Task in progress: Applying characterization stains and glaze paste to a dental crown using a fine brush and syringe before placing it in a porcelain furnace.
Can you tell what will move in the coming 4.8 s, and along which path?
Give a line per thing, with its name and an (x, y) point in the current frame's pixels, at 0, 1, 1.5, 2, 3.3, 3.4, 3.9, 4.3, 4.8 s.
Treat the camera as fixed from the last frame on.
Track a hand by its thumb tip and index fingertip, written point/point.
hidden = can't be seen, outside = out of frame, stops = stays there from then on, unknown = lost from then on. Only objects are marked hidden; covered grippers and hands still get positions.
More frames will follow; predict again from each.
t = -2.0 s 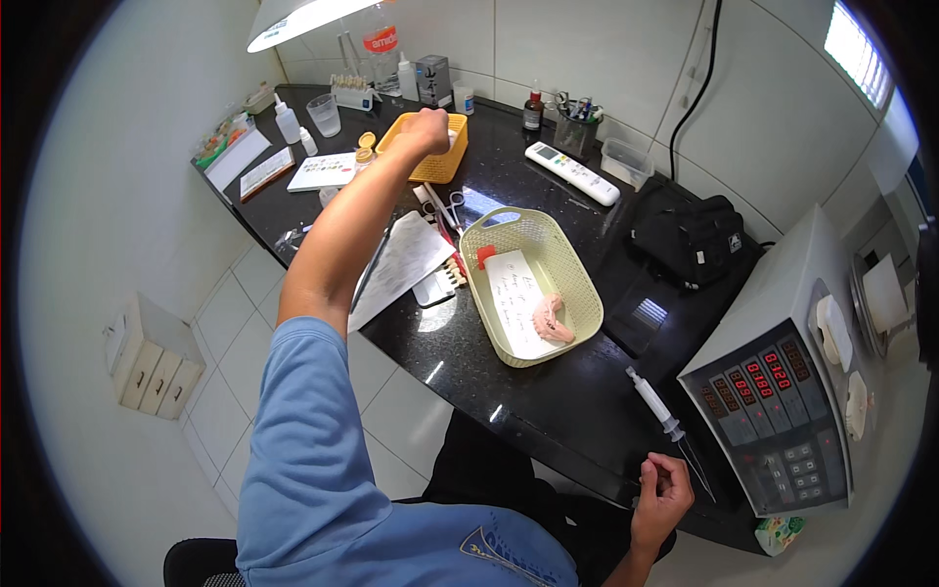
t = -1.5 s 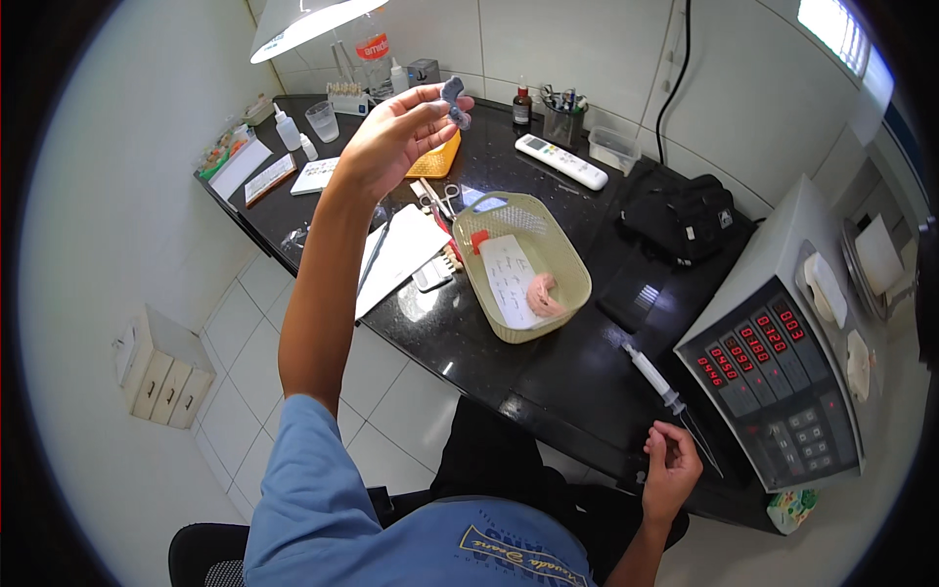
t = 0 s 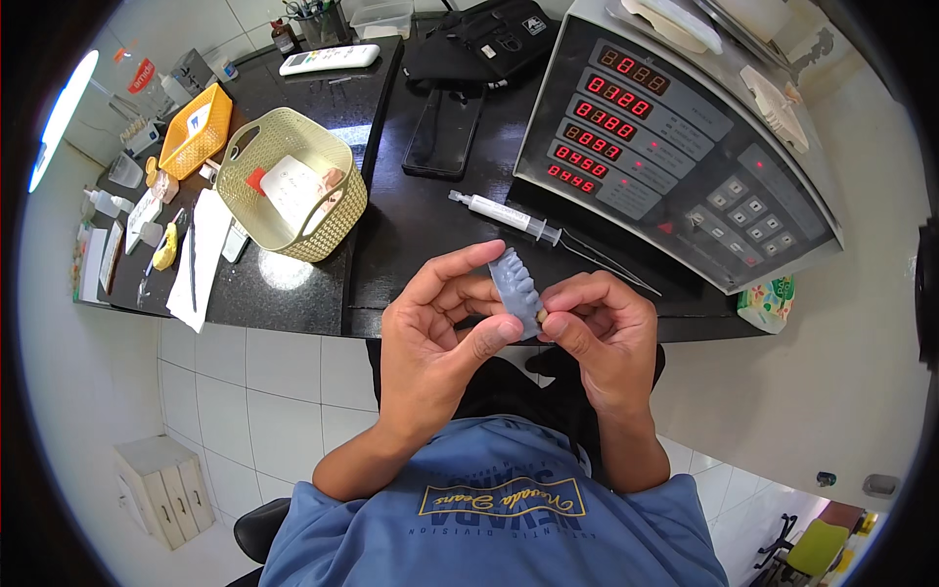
blue-grey dental arch model: (515, 291) (520, 296) (516, 324) (510, 325) (528, 322) (530, 324) (525, 326) (503, 318) (504, 327)
small ivory dental crown: (541, 316) (547, 321) (550, 340) (549, 340) (553, 330) (554, 330) (549, 329) (539, 327) (552, 337)
left hand: (521, 324)/(495, 245) (531, 332)/(500, 250) (525, 348)/(493, 261) (521, 351)/(486, 267) (516, 337)/(507, 278) (512, 335)/(512, 284) (508, 335)/(508, 287) (516, 345)/(480, 266) (518, 353)/(474, 279)
right hand: (547, 321)/(550, 302) (549, 329)/(548, 312) (537, 358)/(558, 315) (539, 351)/(554, 322) (543, 357)/(562, 323) (544, 357)/(564, 322) (543, 355)/(558, 321) (538, 344)/(552, 307) (544, 344)/(554, 318)

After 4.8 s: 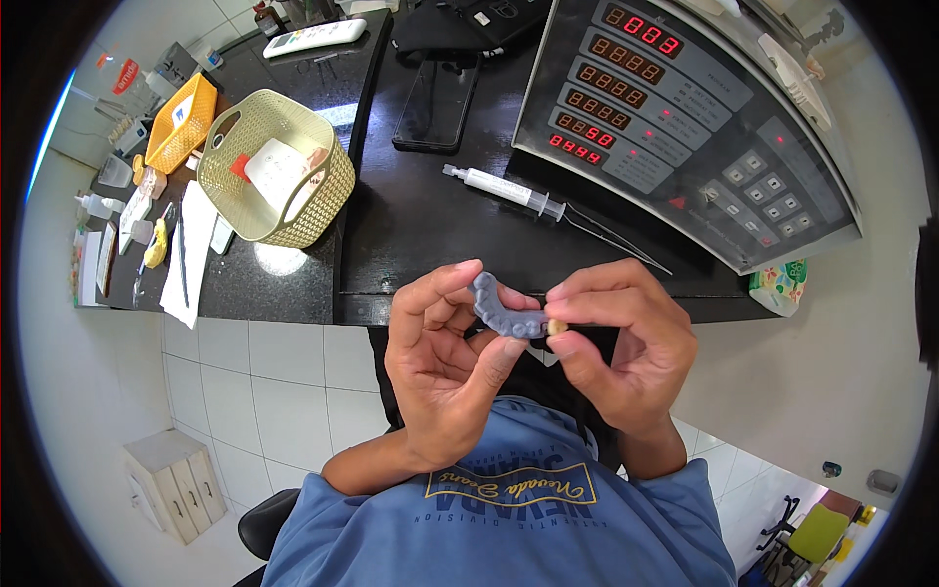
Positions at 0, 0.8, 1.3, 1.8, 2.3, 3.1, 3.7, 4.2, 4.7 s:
blue-grey dental arch model: (503, 316) (509, 310) (535, 361) (563, 378) (575, 383) (569, 386) (572, 382) (512, 327) (514, 320)
small ivory dental crown: (556, 326) (593, 278) (600, 288) (583, 307) (577, 308) (579, 312) (577, 314) (564, 332) (548, 336)
left hand: (520, 343)/(468, 262) (525, 337)/(480, 245) (539, 380)/(508, 302) (550, 387)/(554, 331) (552, 380)/(567, 344) (551, 381)/(565, 352) (549, 370)/(567, 352) (523, 354)/(486, 261) (521, 348)/(485, 258)
right hand: (548, 333)/(558, 305) (608, 281)/(593, 259) (619, 292)/(597, 270) (592, 316)/(589, 289) (582, 318)/(583, 297) (589, 316)/(585, 296) (585, 323)/(576, 299) (564, 342)/(567, 311) (550, 349)/(559, 321)

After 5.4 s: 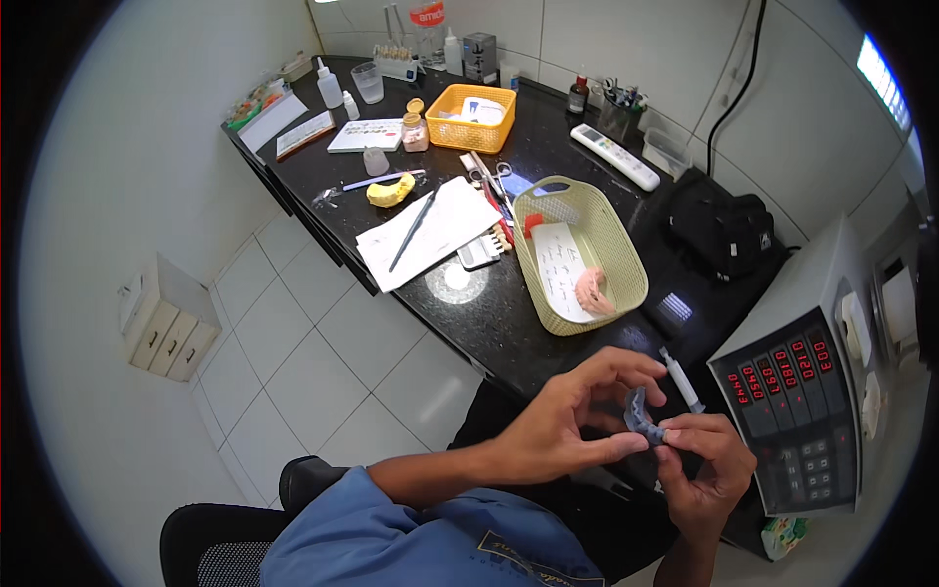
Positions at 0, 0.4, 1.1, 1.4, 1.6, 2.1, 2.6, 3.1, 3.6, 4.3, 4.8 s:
blue-grey dental arch model: (641, 420) (639, 380) (484, 104) (473, 112) (477, 119) (477, 119) (477, 119) hidden hidden hidden hidden
flat white and orange box: (305, 134) (305, 134) (305, 134) (305, 134) (306, 135) (309, 137) (356, 130) (380, 133) (370, 132) stops
long metal tweezers: (714, 453) (714, 453) (714, 453) (714, 453) (714, 453) (714, 453) (714, 453) (714, 453) (714, 453) (743, 496) (740, 523)
left hand: (639, 437)/(653, 381) (613, 387)/(627, 365) (474, 104)/(473, 98) (463, 102)/(461, 94) (364, 100)/(356, 95) (310, 151)/(302, 124) (341, 154)/(351, 115) (359, 152)/(376, 121) (301, 168)/(324, 131) unknown
right hand: (659, 445)/(677, 432) (648, 400)/(667, 387) (697, 445)/(697, 440) (691, 448)/(690, 442) (707, 449)/(705, 441) (699, 441)/(697, 429) (705, 442)/(701, 432) (693, 442)/(689, 433) (739, 489)/(741, 483) (732, 520)/(739, 510) (732, 541)/(753, 521)

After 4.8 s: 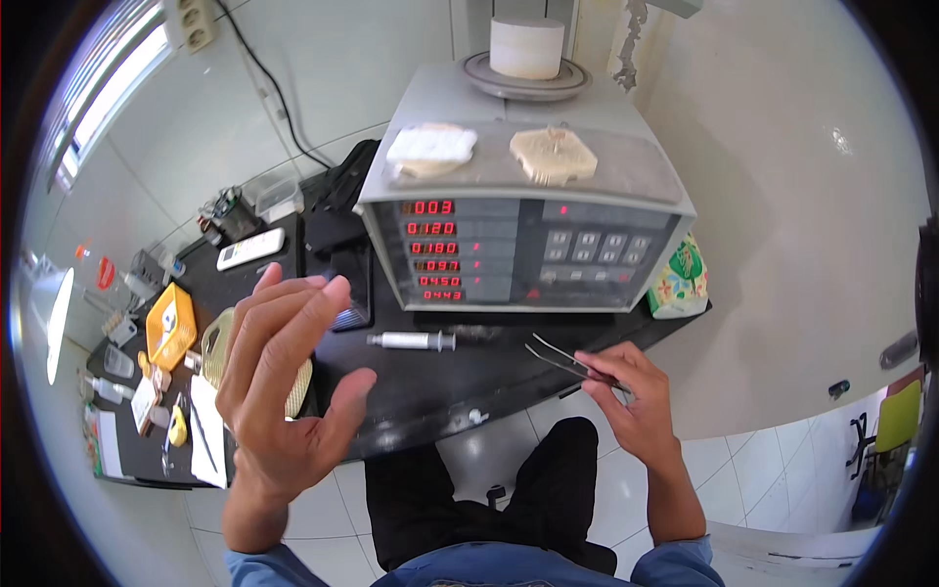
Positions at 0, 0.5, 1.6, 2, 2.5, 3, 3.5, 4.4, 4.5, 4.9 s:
long metal tweezers: (578, 365) (653, 282) (632, 283) (625, 283) (617, 274) (611, 268) (641, 210) (599, 56) stops
beige honeycomb firing tray: (553, 154) (553, 154) (553, 154) (553, 154) (553, 154) (552, 167) (573, 122) (554, 39) stops
left hand: (369, 370)/(346, 288) (504, 189)/(500, 114) (535, 202)/(518, 89) (535, 198)/(520, 85) (535, 200)/(521, 84) (536, 202)/(529, 82) (541, 171)/(504, 64) (548, 72)/(509, 27) (553, 73)/(518, 27) (556, 82)/(532, 25)
right hand: (596, 381)/(587, 352) (658, 300)/(642, 289) (640, 286)/(627, 284) (635, 286)/(625, 287) (628, 279)/(616, 278) (617, 273)/(610, 274) (649, 219)/(642, 212) (607, 44)/(598, 59) stops

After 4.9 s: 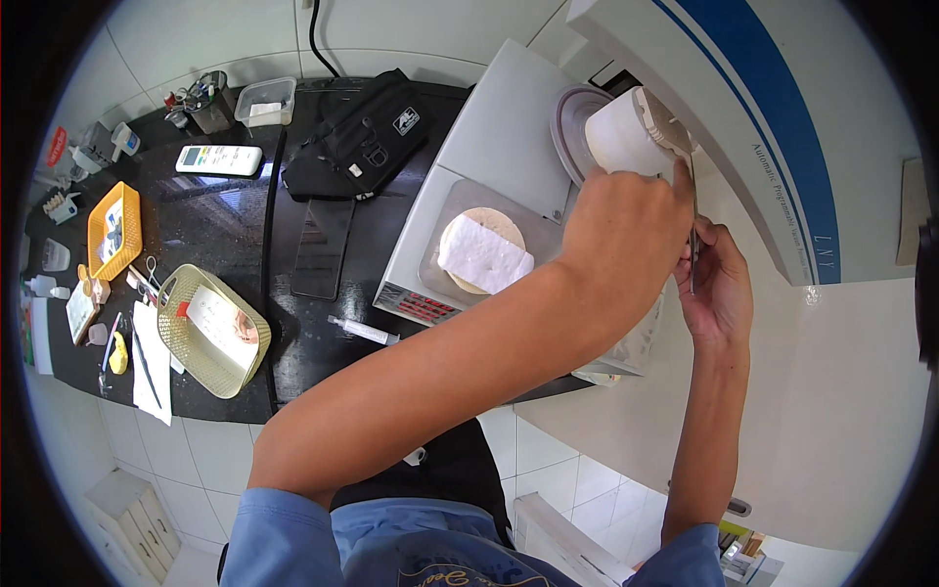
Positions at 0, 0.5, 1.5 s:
long metal tweezers: (693, 227) (691, 224) (595, 417)
beige honeycomb firing tray: (665, 125) (654, 123) (652, 143)
left hand: (640, 236)/(670, 156) (624, 227)/(666, 144) (503, 484)/(487, 472)
right hand: (706, 219)/(687, 214) (706, 219)/(686, 217) (599, 431)/(588, 426)

